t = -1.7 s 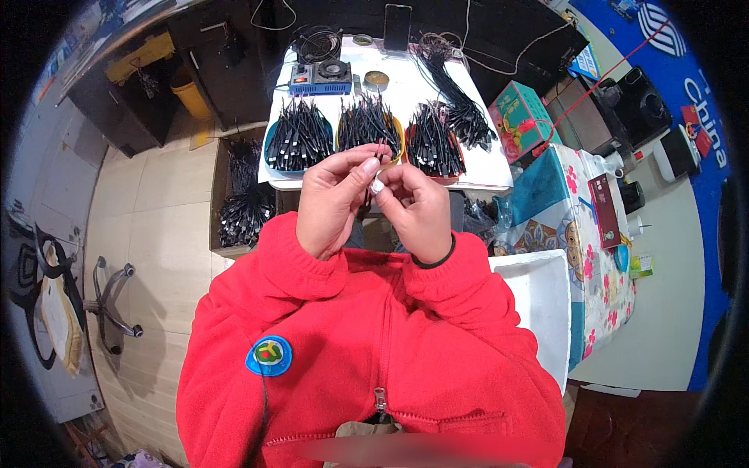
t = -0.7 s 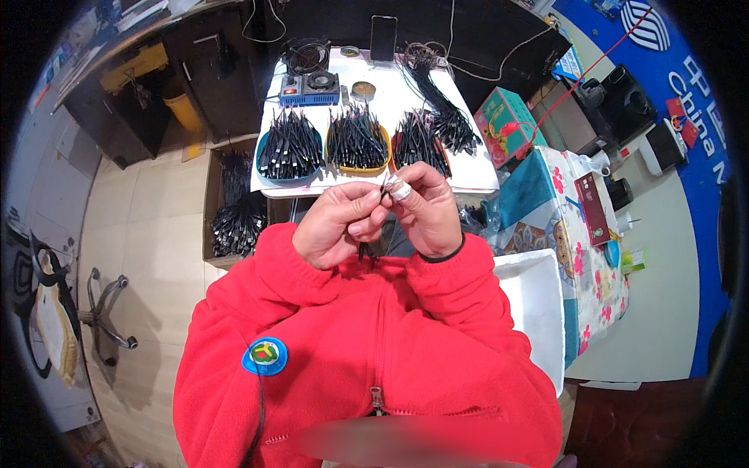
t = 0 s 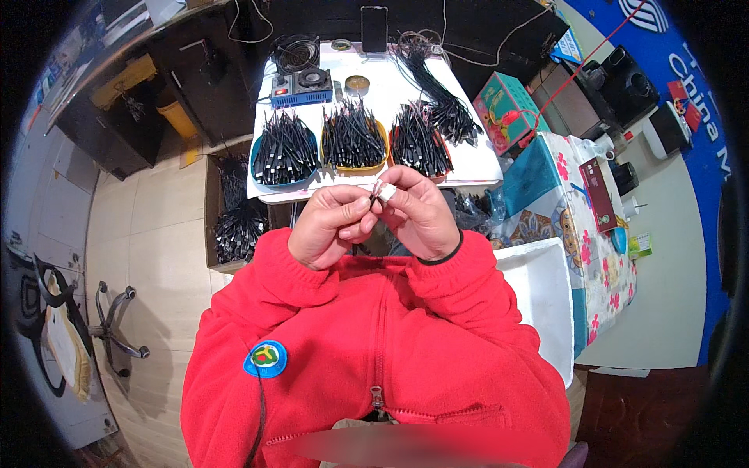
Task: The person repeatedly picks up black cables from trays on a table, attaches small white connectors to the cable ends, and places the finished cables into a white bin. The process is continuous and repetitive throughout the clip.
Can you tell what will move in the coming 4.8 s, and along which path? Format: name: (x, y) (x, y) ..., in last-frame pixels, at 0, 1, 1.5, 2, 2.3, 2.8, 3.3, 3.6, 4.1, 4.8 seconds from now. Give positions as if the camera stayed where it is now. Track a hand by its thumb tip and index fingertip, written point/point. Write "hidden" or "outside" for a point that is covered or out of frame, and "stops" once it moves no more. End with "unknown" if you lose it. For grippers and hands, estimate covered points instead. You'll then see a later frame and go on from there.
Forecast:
bunch of black cables: (372, 204) (376, 191) (376, 192) (377, 194) (378, 196) (362, 187) (364, 187) (383, 191) (399, 191) (402, 208)
left hand: (362, 200)/(374, 208) (368, 190)/(379, 188) (370, 193)/(380, 189) (370, 196)/(382, 193) (373, 198)/(384, 194) (362, 174)/(372, 175) (365, 163)/(376, 162) (384, 163)/(393, 156) (396, 190)/(403, 181) (398, 204)/(408, 207)
right hand: (390, 189)/(384, 184) (390, 180)/(384, 176) (393, 181)/(383, 174) (390, 183)/(383, 180) (392, 186)/(384, 180) (433, 141)/(438, 141) (434, 132)/(439, 131) (401, 182)/(408, 177) (418, 189)/(421, 181) (418, 195)/(408, 187)

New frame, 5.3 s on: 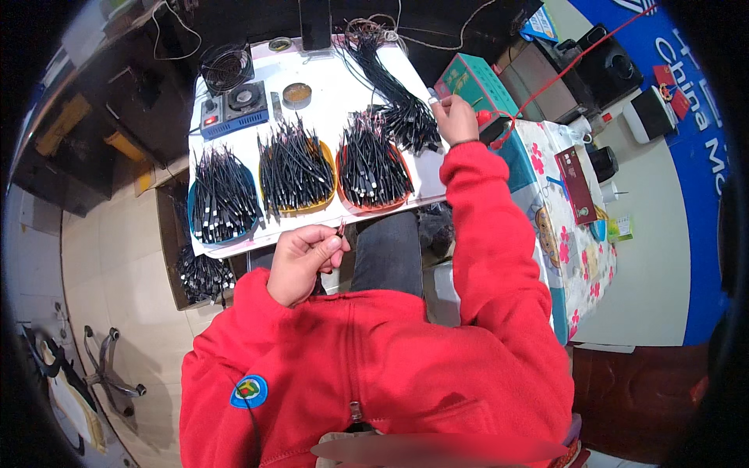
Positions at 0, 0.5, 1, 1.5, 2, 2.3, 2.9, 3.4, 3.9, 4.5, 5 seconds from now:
bunch of black cables: (335, 243) (352, 226) (316, 254) (347, 310) (357, 299) (359, 308) (363, 311) (363, 305) (365, 312) (359, 316) (361, 308)
left hand: (337, 240)/(345, 246) (352, 183)/(367, 188) (314, 215)/(333, 222) (345, 280)/(361, 289) (357, 289)/(372, 290) (362, 299)/(374, 303) (369, 311)/(377, 312) (368, 303)/(378, 304) (372, 314)/(380, 313) (365, 308)/(376, 308) (368, 308)/(373, 310)
right hand: (431, 102)/(443, 104) (396, 203)/(405, 206) (345, 286)/(344, 272) (404, 276)/(399, 261) (381, 288)/(378, 278) (392, 294)/(376, 278) (383, 290)/(377, 279) (389, 291)/(388, 273) (386, 293)/(381, 270) (378, 299)/(369, 261) (377, 288)/(389, 291)

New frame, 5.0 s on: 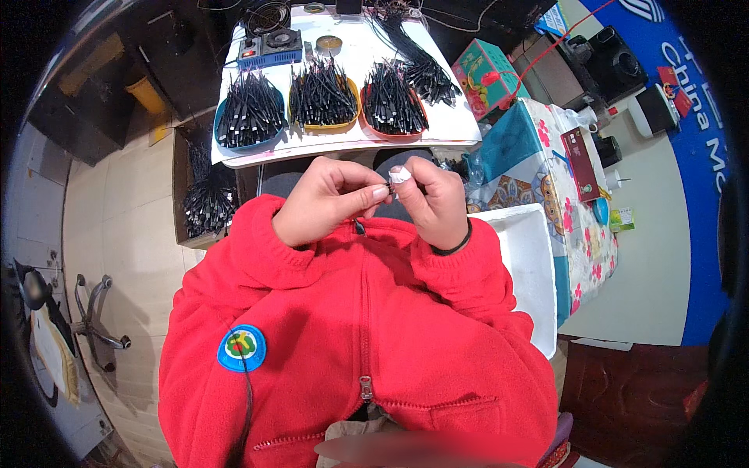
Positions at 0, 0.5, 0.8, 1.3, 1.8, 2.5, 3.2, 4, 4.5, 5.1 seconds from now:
bunch of black cables: (377, 197) (374, 200) (379, 198) (375, 192) (380, 202) (365, 211) (381, 220) (373, 225) (377, 223) (373, 213)
left hand: (384, 192)/(389, 199) (374, 198)/(381, 206) (376, 205)/(379, 198) (374, 197)/(373, 188) (371, 206)/(380, 197) (365, 212)/(373, 210) (356, 228)/(379, 211) (369, 223)/(382, 222) (371, 228)/(382, 221) (361, 214)/(373, 203)
right hand: (395, 176)/(405, 186) (412, 205)/(404, 182) (408, 198)/(413, 190) (407, 200)/(407, 183) (400, 200)/(391, 211) (421, 198)/(422, 186) (396, 210)/(388, 223) (399, 223)/(400, 208) (391, 228)/(394, 215) (388, 210)/(395, 202)

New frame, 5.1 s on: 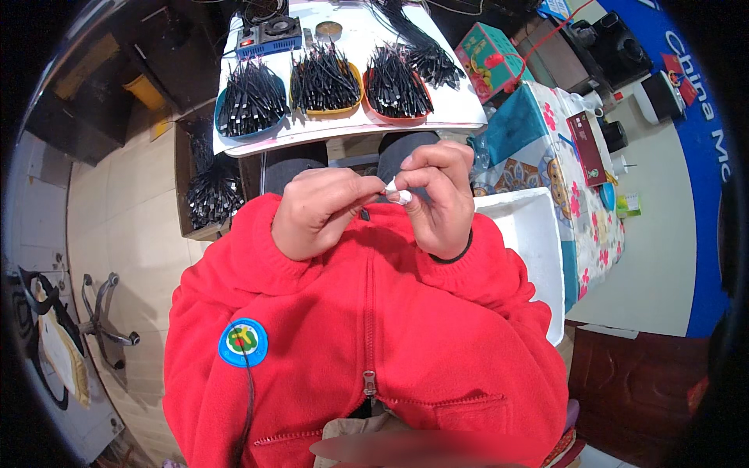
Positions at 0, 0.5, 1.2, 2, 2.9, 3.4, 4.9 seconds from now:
bunch of black cables: (379, 197) (331, 56) (291, 93) (293, 92) (254, 114) (255, 117) (484, 255)
left hand: (367, 198)/(379, 186) (359, 22)/(370, 17) (320, 29)/(321, 29) (323, 29)/(320, 29) (260, 36)/(261, 32) (260, 37)/(260, 34) (321, 145)/(329, 143)
right hand: (395, 194)/(401, 185) (356, 159)/(346, 146) (295, 135)/(266, 140) (303, 137)/(270, 146) (281, 158)/(259, 168) (283, 157)/(260, 167) (486, 256)/(487, 258)

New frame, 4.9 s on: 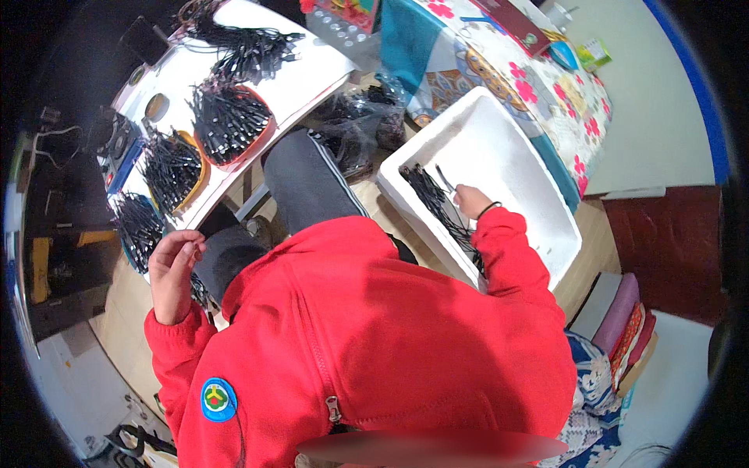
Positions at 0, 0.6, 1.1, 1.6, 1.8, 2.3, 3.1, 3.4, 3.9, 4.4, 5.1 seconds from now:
bunch of black cables: hidden hidden (124, 232) (124, 256) (128, 261) (156, 250) (161, 261) (166, 271) (165, 278) (171, 269) (190, 230)
left hand: (192, 243)/(198, 233) (122, 227)/(122, 233) (121, 223)/(123, 231) (112, 243)/(115, 234) (114, 245)/(119, 238) (126, 249)/(132, 239) (153, 262)/(171, 264) (152, 272)/(174, 279) (155, 281)/(170, 281) (165, 277)/(178, 271) (187, 225)/(196, 216)
right hand: (454, 195)/(457, 195) (413, 144)/(427, 144) (191, 158)/(197, 150) (173, 157)/(178, 151) (156, 170)/(158, 161) (182, 250)/(176, 241) (156, 242)/(152, 230) (164, 247)/(160, 237) (161, 256)/(157, 244) (166, 254)/(164, 242) (226, 100)/(230, 94)

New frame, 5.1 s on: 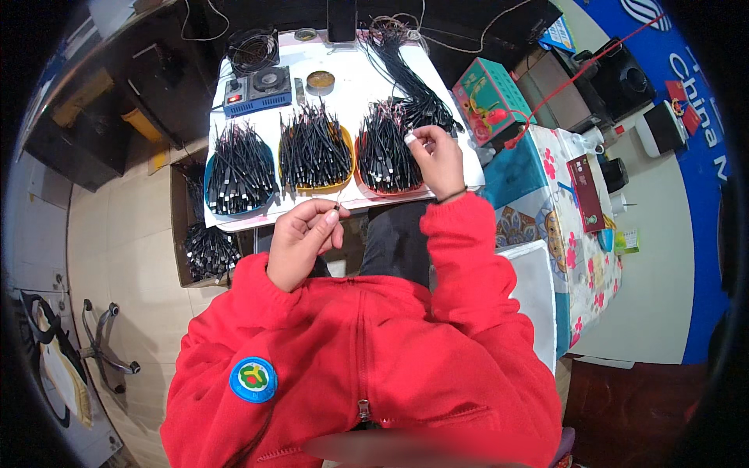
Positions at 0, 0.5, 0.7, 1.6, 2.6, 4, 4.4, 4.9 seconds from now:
bunch of black cables: (332, 222) (325, 219) (321, 220) (354, 227) (357, 254) (329, 212) (333, 210) (314, 212)
left hand: (335, 217)/(346, 216) (326, 201)/(337, 201) (322, 198)/(335, 194) (344, 228)/(356, 214) (352, 249)/(367, 253) (331, 211)/(341, 217) (335, 186)/(349, 189) (288, 155)/(307, 155)
right hand: (408, 144)/(411, 141) (404, 137)/(410, 137) (409, 129)/(413, 127) (376, 227)/(377, 215) (377, 240)/(370, 227) (431, 87)/(438, 87) (473, 83)/(484, 85) (351, 282)/(353, 270)

